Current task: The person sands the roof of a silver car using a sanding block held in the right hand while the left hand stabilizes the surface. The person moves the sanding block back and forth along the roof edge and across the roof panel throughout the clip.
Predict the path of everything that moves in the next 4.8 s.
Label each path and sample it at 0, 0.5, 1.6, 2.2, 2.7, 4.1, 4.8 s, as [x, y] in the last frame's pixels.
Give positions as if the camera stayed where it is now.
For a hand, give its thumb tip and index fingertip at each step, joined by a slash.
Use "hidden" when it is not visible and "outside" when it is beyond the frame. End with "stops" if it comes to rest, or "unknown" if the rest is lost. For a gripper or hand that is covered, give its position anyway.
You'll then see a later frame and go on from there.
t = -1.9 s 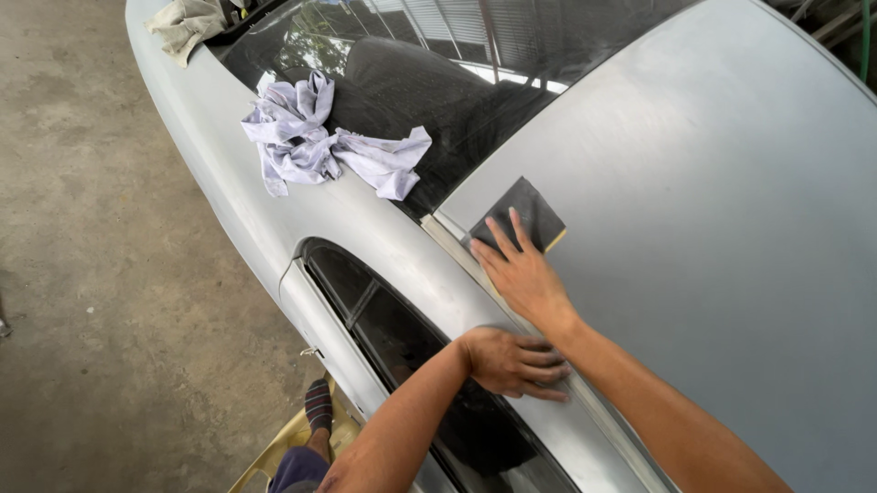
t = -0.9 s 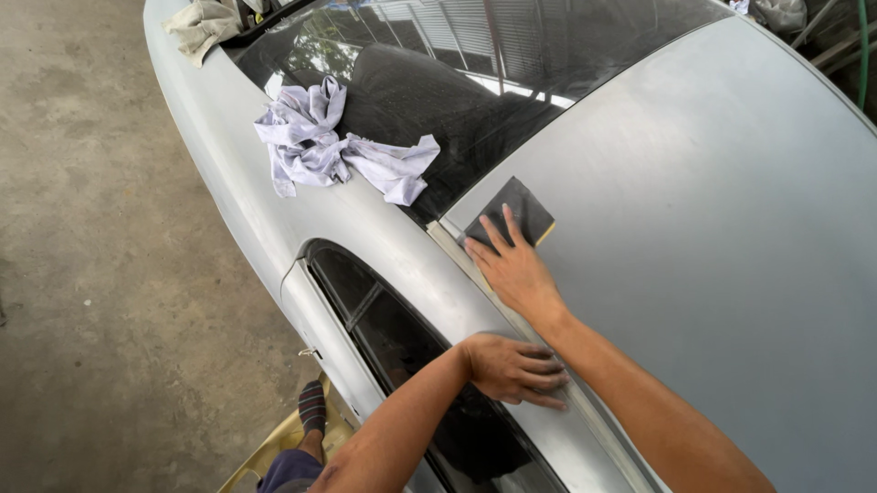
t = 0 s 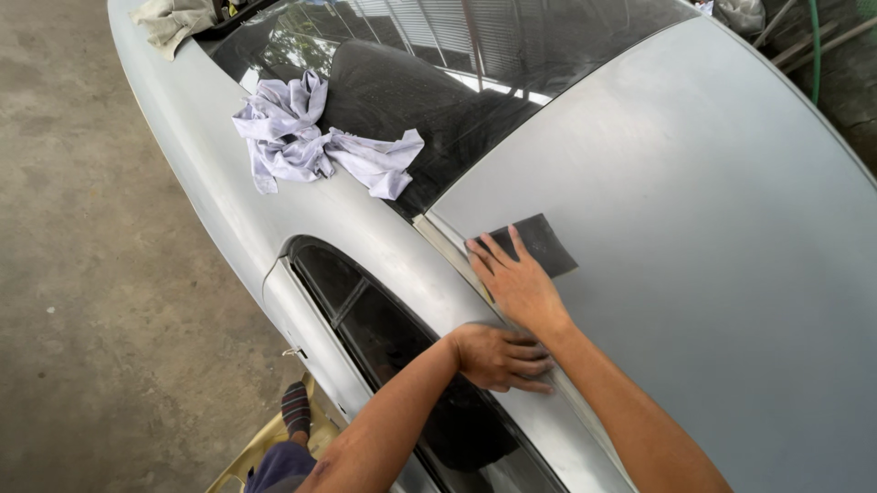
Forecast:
dark gray sanding block: [523, 255] [535, 256] [505, 226] [508, 226] [529, 246] [481, 206] [577, 305]
left hand: [516, 401]/[564, 393] [520, 399]/[566, 391] [525, 401]/[569, 387] [524, 396]/[567, 382] [520, 392]/[567, 379] [510, 379]/[541, 365] [510, 371]/[538, 362]
right hand: [495, 285]/[472, 251] [498, 284]/[475, 254] [476, 258]/[448, 232] [483, 270]/[460, 242] [494, 280]/[470, 252] [468, 256]/[443, 231] [525, 325]/[507, 293]

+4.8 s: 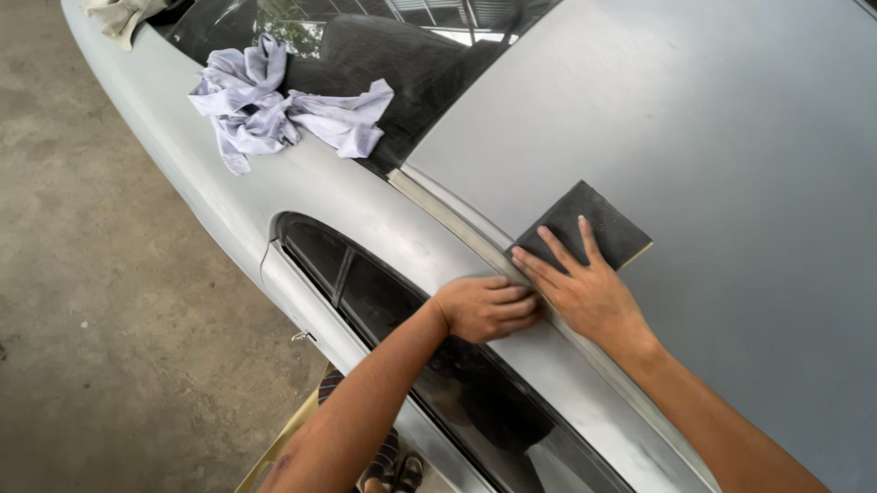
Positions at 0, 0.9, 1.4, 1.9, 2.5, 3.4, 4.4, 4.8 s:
dark gray sanding block: [580, 244] [561, 230] [544, 218] [514, 190] [631, 297] [646, 308] [615, 286] [594, 265]
left hand: [514, 324]/[543, 310] [507, 319]/[536, 303] [503, 321]/[528, 306] [501, 321]/[523, 307] [498, 323]/[528, 307] [532, 292]/[527, 273] [524, 303]/[532, 282] [521, 309]/[526, 284]
right hand: [525, 273]/[502, 242] [517, 282]/[495, 253] [518, 281]/[495, 244] [495, 257]/[473, 224] [565, 329]/[547, 292] [591, 337]/[568, 305] [595, 351]/[571, 317] [576, 334]/[552, 299]

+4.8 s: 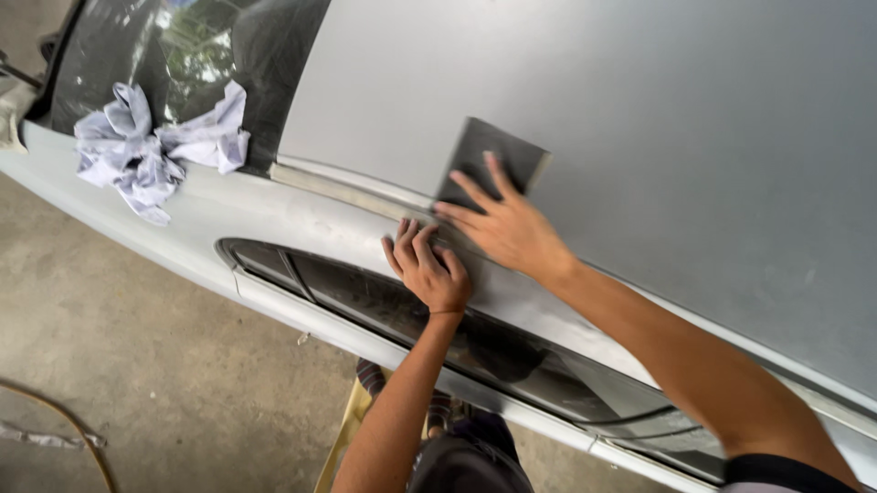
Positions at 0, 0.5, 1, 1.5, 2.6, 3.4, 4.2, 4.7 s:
dark gray sanding block: [491, 175] [471, 166] [544, 195] [622, 235] [573, 209] [568, 199] [532, 190] [531, 191]
right hand: [499, 245]/[466, 222] [481, 235]/[451, 215] [529, 249]/[487, 229] [574, 270]/[534, 250] [579, 262]/[534, 250] [576, 272]/[544, 249] [539, 256]/[499, 241] [533, 248]/[495, 237]

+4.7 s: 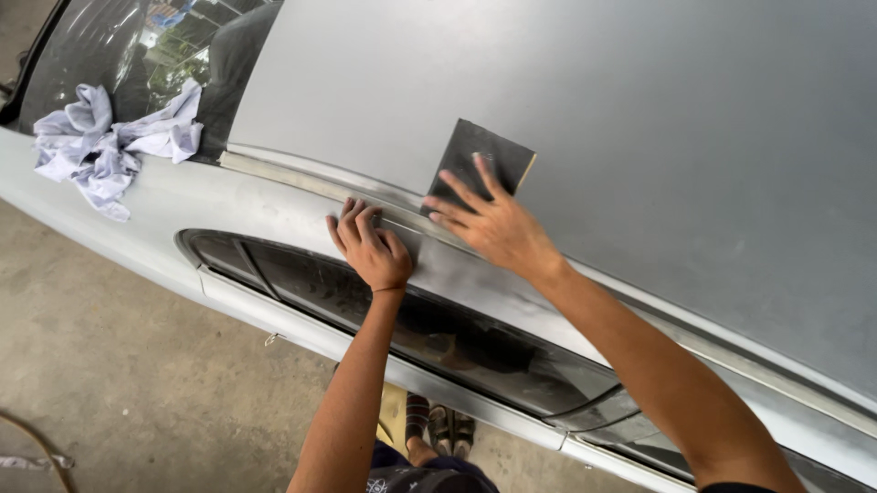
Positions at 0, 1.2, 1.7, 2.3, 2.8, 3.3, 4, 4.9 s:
dark gray sanding block: [478, 178] [435, 162] [724, 279] [458, 275] [329, 269] [501, 182] [536, 186] [576, 204]
left hand: [375, 220]/[375, 195] [381, 228]/[377, 203] [377, 221]/[379, 194] [473, 310]/[445, 234] [333, 271]/[322, 231] [475, 208]/[533, 235] [501, 227]/[552, 254] [522, 235]/[569, 262]
right hand: [483, 233]/[447, 223] [453, 211]/[413, 203] [661, 303]/[639, 268] [450, 289]/[463, 259] [537, 388]/[539, 366] [696, 337]/[705, 311] [708, 346]/[734, 316] [700, 360]/[720, 337]

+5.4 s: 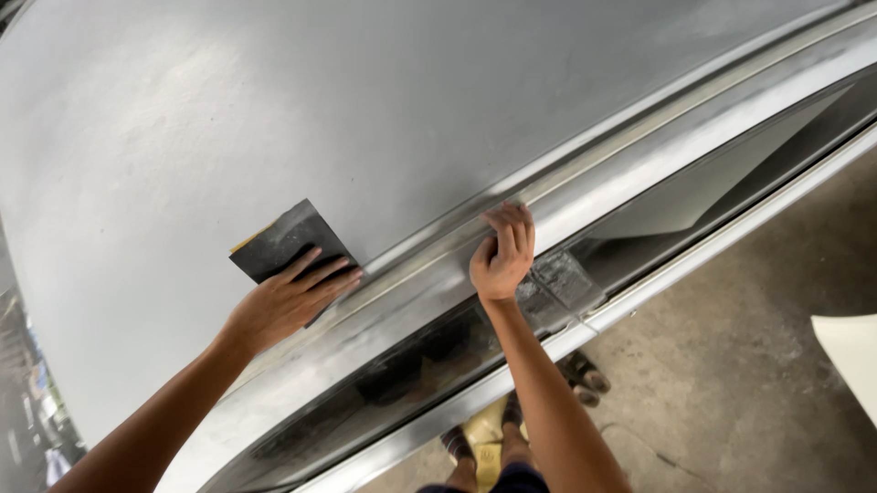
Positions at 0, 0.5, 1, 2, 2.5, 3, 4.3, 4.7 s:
dark gray sanding block: [295, 260] [355, 220] [394, 188] [390, 189] [426, 168] [457, 148] [465, 136] [485, 127]
left hand: [326, 298]/[374, 273] [365, 273]/[404, 250] [394, 251]/[421, 234] [406, 239]/[430, 227] [421, 227]/[439, 213] [453, 205]/[483, 189] [485, 171]/[532, 164] [509, 166]/[548, 155]
right hand: [503, 231]/[485, 207] [501, 229]/[483, 208] [495, 231]/[480, 211] [492, 239]/[477, 221] [497, 234]/[482, 222] [496, 228]/[482, 214] [546, 210]/[531, 196] [638, 135]/[694, 120]

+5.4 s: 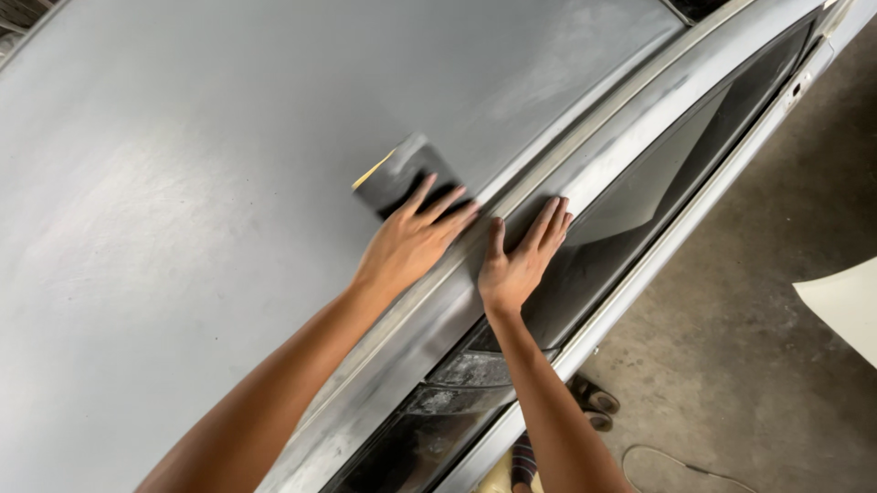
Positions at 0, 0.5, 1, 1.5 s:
dark gray sanding block: [411, 189] [379, 218] [384, 201] [442, 151]
left hand: [425, 248]/[452, 227] [417, 249]/[447, 231] [411, 242]/[440, 231] [453, 201]/[489, 182]

